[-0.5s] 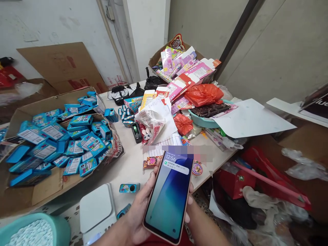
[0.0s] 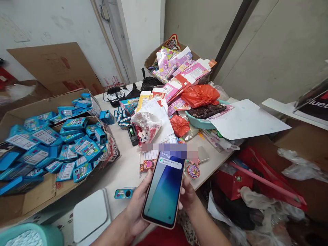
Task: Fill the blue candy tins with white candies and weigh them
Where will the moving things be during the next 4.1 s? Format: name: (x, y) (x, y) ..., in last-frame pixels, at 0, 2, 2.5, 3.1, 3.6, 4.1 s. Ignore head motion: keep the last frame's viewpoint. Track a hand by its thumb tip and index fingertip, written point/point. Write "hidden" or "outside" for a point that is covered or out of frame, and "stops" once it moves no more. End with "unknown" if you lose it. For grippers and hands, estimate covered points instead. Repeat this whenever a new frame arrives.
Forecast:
blue candy tin: hidden (121, 242) (121, 242) outside outside outside
left hand: (153, 169)/(179, 180) outside outside/(48, 238) outside outside outside
right hand: (183, 178)/(166, 176) (149, 198)/(159, 187) outside outside outside outside

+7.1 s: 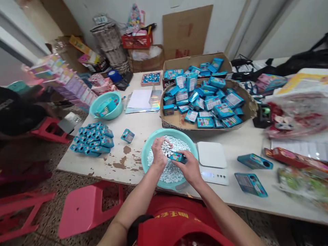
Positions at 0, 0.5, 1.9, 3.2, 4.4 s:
blue candy tin: (177, 157) (177, 155) (181, 153) (178, 154) (218, 150)
left hand: (163, 136)/(164, 141) (169, 133)/(167, 138) (173, 129)/(174, 139) (176, 134)/(174, 140) (202, 121)/(193, 110)
right hand: (173, 158)/(175, 152) (175, 156)/(178, 150) (180, 156)/(183, 150) (176, 158)/(180, 151) (232, 168)/(237, 160)

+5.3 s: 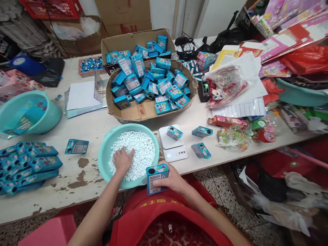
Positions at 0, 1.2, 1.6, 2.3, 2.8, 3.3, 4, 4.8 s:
blue candy tin: (157, 178) (126, 161) (121, 160) (124, 156) (125, 154) (129, 156) (139, 153) (127, 160)
left hand: (132, 149)/(124, 148) (112, 141)/(116, 143) (111, 138)/(114, 146) (114, 135)/(118, 139) (115, 136)/(122, 139) (120, 137)/(128, 138) (143, 153)/(142, 153) (117, 139)/(117, 140)
right hand: (153, 185)/(157, 171) (131, 160)/(133, 153) (129, 159)/(131, 152) (129, 157)/(133, 149) (130, 156)/(133, 149) (130, 156)/(134, 152) (145, 156)/(149, 147) (133, 159)/(134, 152)

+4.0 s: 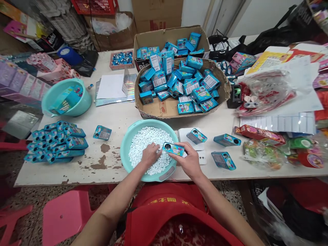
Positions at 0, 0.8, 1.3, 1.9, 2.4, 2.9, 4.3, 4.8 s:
blue candy tin: (173, 149) (159, 152) (163, 148) (163, 148) (162, 148) (163, 151) stops
left hand: (161, 149)/(160, 149) (147, 131)/(145, 132) (149, 128)/(150, 132) (153, 127)/(153, 132) (151, 127)/(151, 134) (152, 128)/(150, 133) (149, 135)/(155, 140) (152, 139)/(155, 143)
right hand: (170, 152)/(174, 145) (156, 153)/(158, 147) (158, 152)/(161, 145) (158, 150)/(161, 144) (157, 151)/(161, 145) (159, 154)/(162, 148) (161, 155)/(163, 149) (160, 158)/(162, 149)

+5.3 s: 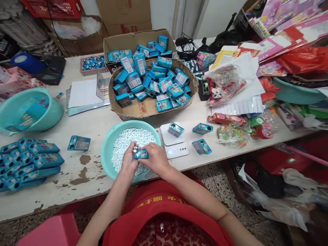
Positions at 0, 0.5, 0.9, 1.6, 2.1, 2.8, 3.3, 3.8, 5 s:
blue candy tin: (176, 129) (176, 129) (176, 129) (176, 129) (176, 128) (159, 142) (155, 146) (157, 144) (175, 130)
blue candy tin: (140, 154) (174, 155) (203, 166) (195, 164) (172, 164) (167, 163) stops
left hand: (134, 139)/(135, 142) (138, 141)/(138, 145) (145, 142)/(145, 144) (143, 143)/(142, 145) (171, 131)/(174, 122) (138, 129)/(150, 130) (136, 132)/(140, 136) (146, 132)/(146, 134) (144, 135)/(143, 135)
right hand: (139, 158)/(141, 151) (170, 160)/(173, 150) (200, 169)/(203, 162) (192, 168)/(194, 161) (171, 166)/(171, 161) (157, 147)/(158, 139) (151, 150)/(154, 144) (156, 148)/(158, 142) (184, 141)/(187, 134)

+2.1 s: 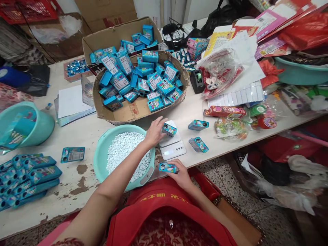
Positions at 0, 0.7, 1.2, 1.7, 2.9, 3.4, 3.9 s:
blue candy tin: (169, 129) (149, 149) (145, 153) (148, 150) (167, 132) stops
left hand: (164, 133)/(166, 123) (123, 138)/(138, 137) (125, 140)/(129, 143) (134, 140)/(136, 140) (135, 141)/(135, 140) (144, 136)/(144, 136) (156, 131)/(158, 128)
right hand: (166, 170)/(167, 164) (145, 155)/(147, 146) (141, 158)/(144, 151) (146, 156)/(149, 148) (178, 142)/(181, 134) (188, 163)/(188, 160) (186, 161)/(186, 159)

